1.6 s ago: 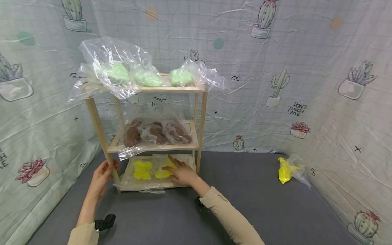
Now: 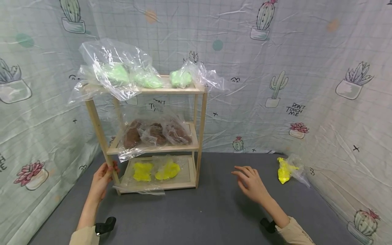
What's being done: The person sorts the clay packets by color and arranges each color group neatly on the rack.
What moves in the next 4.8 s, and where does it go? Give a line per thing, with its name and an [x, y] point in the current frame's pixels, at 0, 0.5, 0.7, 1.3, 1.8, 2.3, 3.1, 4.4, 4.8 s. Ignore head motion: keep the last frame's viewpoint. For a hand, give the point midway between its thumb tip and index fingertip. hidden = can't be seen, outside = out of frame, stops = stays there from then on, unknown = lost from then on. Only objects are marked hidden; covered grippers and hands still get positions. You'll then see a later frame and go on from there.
yellow clay packet: [288, 169] [288, 169] [288, 169] [287, 169] [287, 167] [286, 168] [284, 168] [282, 171] [279, 171]
right hand: [233, 176] [275, 164] [286, 163] [288, 163] [283, 165] [279, 169] [279, 175] stops

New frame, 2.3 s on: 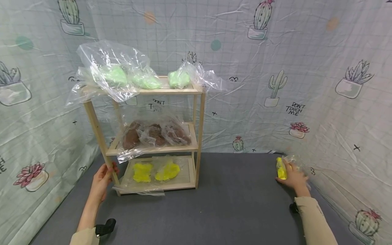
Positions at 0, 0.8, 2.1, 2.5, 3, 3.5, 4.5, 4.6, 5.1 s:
yellow clay packet: [285, 168] [283, 168] [281, 171] [279, 171] [267, 175] [253, 179] [219, 187] [215, 187] [190, 188]
right hand: [279, 169] [279, 175] [279, 176] [278, 177] [267, 182] [255, 187] [224, 199] [220, 199] [194, 201]

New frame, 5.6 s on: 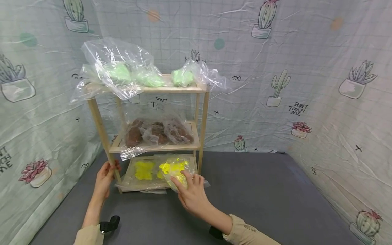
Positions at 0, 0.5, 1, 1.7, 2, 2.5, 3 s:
yellow clay packet: [176, 171] [182, 162] [184, 162] stops
right hand: [174, 183] [172, 163] [173, 159] [174, 167] [172, 170] stops

